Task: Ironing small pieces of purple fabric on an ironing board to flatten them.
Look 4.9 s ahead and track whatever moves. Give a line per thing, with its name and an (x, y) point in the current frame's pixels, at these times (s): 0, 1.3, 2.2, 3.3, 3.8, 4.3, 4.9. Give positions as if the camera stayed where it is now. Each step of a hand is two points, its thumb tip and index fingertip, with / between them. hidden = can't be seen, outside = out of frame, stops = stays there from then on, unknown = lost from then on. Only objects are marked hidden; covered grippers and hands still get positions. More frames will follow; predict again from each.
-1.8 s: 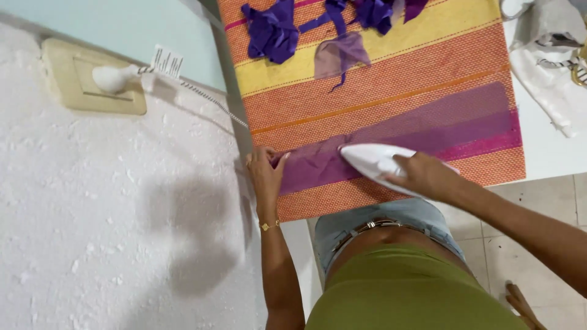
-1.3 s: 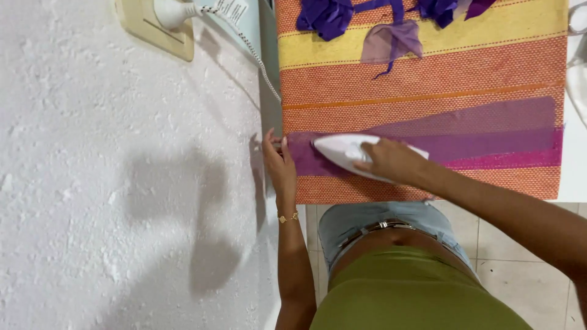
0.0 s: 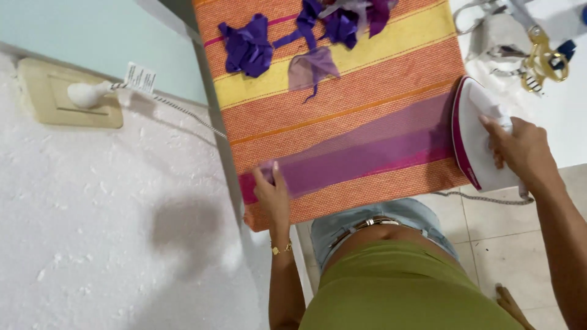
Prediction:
white and magenta iron: (484, 136) outside outside (575, 195) (536, 192) (509, 189) (508, 175)
wide mauve fabric strip: (362, 153) (532, 131) (515, 176) (420, 106) (436, 111) stops
small sheer mauve fabric square: (312, 69) (312, 69) (312, 69) (312, 69) (312, 69) (323, 69) (352, 130)
left hand: (277, 165)/(274, 166) (509, 121)/(503, 112) (533, 226)/(537, 241) (419, 41)/(430, 34) (419, 115)/(431, 110) (321, 56)/(314, 60) (351, 138)/(355, 124)
right hand: (484, 119)/(497, 154) outside outside (586, 203)/(574, 225) unknown

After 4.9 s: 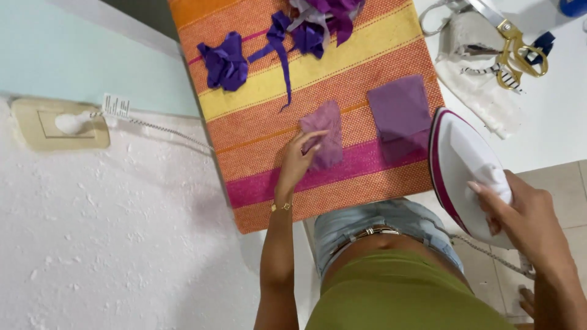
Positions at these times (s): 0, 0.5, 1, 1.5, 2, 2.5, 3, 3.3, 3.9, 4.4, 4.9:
white and magenta iron: (472, 176) (347, 178) (332, 147) (319, 139) (380, 185) (506, 230) (520, 209) (522, 208) (510, 213) (504, 158) (499, 128)
small sheer mauve fabric square: (324, 135) (318, 132) (306, 137) (306, 137) (325, 139) (415, 144) (415, 117) (417, 129) (391, 112) stops
narrow magenta-purple fabric strip: (338, 13) (338, 13) (338, 13) (338, 13) (338, 13) (338, 13) (338, 13) (338, 13) (338, 13) outside (335, 34)
left hand: (321, 143)/(326, 129) (304, 133)/(296, 115) (276, 120)/(273, 103) (251, 129)/(247, 119) (326, 117)/(320, 101) (427, 126)/(426, 119) (413, 104)/(417, 93) (427, 136)/(435, 130) (387, 64)/(382, 45) outside (327, 32)/(324, 50)
right hand: (475, 187)/(488, 210) (338, 184)/(354, 182) (320, 139)/(332, 153) (309, 128)/(321, 140) (383, 172)/(382, 189) (518, 229)/(507, 240) (532, 213)/(518, 230) (533, 211)/(521, 234) (521, 217)/(518, 228) (507, 179)/(507, 172) (479, 152)/(499, 140)

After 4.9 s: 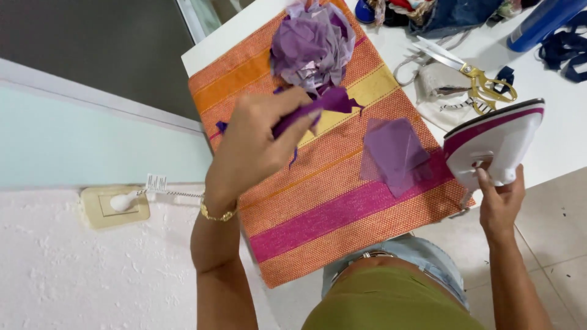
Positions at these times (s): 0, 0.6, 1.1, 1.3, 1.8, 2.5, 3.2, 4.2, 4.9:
white and magenta iron: (491, 147) (442, 217) (398, 222) (421, 233) (413, 228) (401, 217) (357, 210) (297, 207) (473, 217)
narrow magenta-purple fabric strip: (319, 105) (278, 216) (276, 204) (288, 206) (296, 206) (294, 207) (275, 199) (268, 200) (323, 202)
left hand: (313, 105)/(313, 116) (229, 228)/(237, 217) (321, 206)/(307, 189) (341, 206)/(343, 201) (311, 202)/(311, 193) (285, 225)/(295, 215) (215, 185)/(228, 174) (215, 185)/(218, 188) (322, 206)/(314, 197)
right hand: (479, 171)/(495, 157) (450, 242)/(457, 234) (403, 248)/(413, 239) (424, 255)/(436, 258) (420, 250)/(431, 246) (398, 231)/(411, 222) (348, 217)/(360, 207) (281, 210)/(298, 200) (468, 214)/(480, 222)

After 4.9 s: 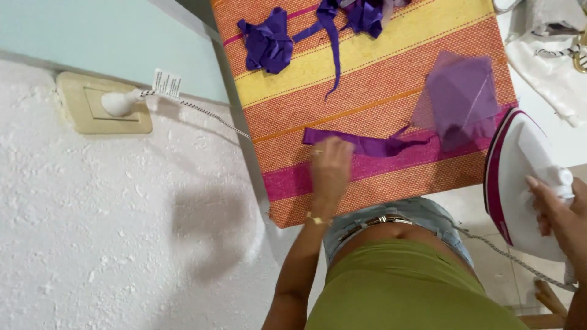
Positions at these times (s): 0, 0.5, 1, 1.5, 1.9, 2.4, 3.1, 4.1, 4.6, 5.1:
white and magenta iron: (530, 183) (402, 171) (336, 143) (363, 149) (444, 180) (535, 185) (576, 196) (561, 199) (563, 189) (504, 190)
narrow magenta-purple fabric strip: (360, 145) (349, 136) (342, 136) (326, 135) (370, 141) (381, 143) (456, 99) (465, 100) stops
curved sheer mauve fabric piece: hidden hidden hidden hidden hidden hidden hidden outside outside (351, 125)
left hand: (357, 149)/(349, 137) (294, 133)/(289, 131) (271, 129)/(268, 126) (295, 131)/(284, 132) (352, 140)/(347, 139) (375, 140)/(367, 134) (457, 79)/(463, 76) outside outside (306, 134)/(314, 128)
right hand: (528, 179)/(535, 189) (391, 184)/(406, 177) (322, 154)/(337, 144) (349, 154)/(368, 147) (435, 175)/(453, 190) (536, 188)/(542, 201) (577, 195)/(577, 199) (565, 201)/(561, 220) (568, 192)/(565, 220) (505, 199)/(509, 217)

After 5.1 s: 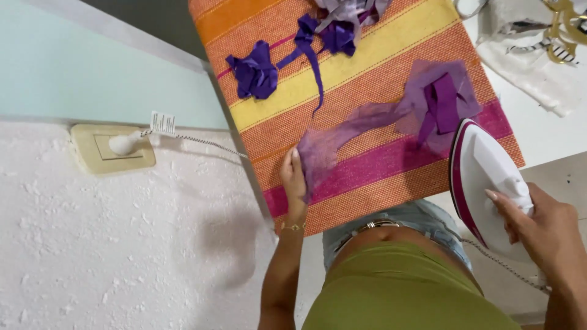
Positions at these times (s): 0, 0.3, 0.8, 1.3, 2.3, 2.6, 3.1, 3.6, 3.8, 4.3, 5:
white and magenta iron: (491, 188) (456, 193) (460, 197) (479, 199) (370, 148) (349, 182) (349, 195) (493, 177) (481, 183) (380, 156) (380, 134)
curved sheer mauve fabric piece: (338, 138) (338, 146) (344, 171) (354, 161) (343, 174) (342, 165) (348, 166) (367, 149) (375, 145) (359, 155) (359, 155)
left hand: (295, 150)/(303, 144) (295, 187)/(301, 180) (340, 155)/(334, 138) (361, 142)/(342, 131) (300, 226)/(296, 227) (306, 224)/(304, 229) (290, 233)/(295, 229) (363, 134)/(362, 128) (354, 140)/(342, 124) (348, 190)/(345, 188) (311, 195)/(303, 188)
right hand: (492, 196)/(500, 214) (459, 200)/(475, 219) (460, 204)/(478, 224) (481, 206)/(501, 227) (356, 156)/(379, 154) (338, 187)/(360, 181) (339, 198)/(357, 190) (486, 171)/(515, 195) (476, 180)/(495, 196) (367, 161)/(387, 156) (361, 129)/(385, 137)

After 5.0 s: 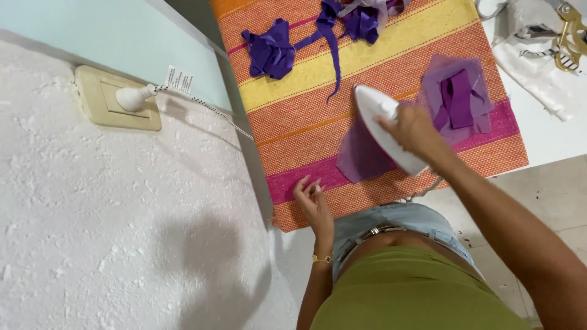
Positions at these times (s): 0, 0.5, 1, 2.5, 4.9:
white and magenta iron: (390, 128) (435, 175) (519, 227) (515, 201) hidden
curved sheer mauve fabric piece: (365, 151) (365, 151) (374, 142) (373, 145) (459, 97)
left hand: (315, 186)/(307, 178) (350, 167)/(335, 171) (356, 160)/(340, 155) (347, 167)/(336, 170) outside
right hand: (372, 122)/(393, 132) (427, 177)/(437, 175) (521, 228)/(522, 236) (517, 206)/(522, 213) unknown

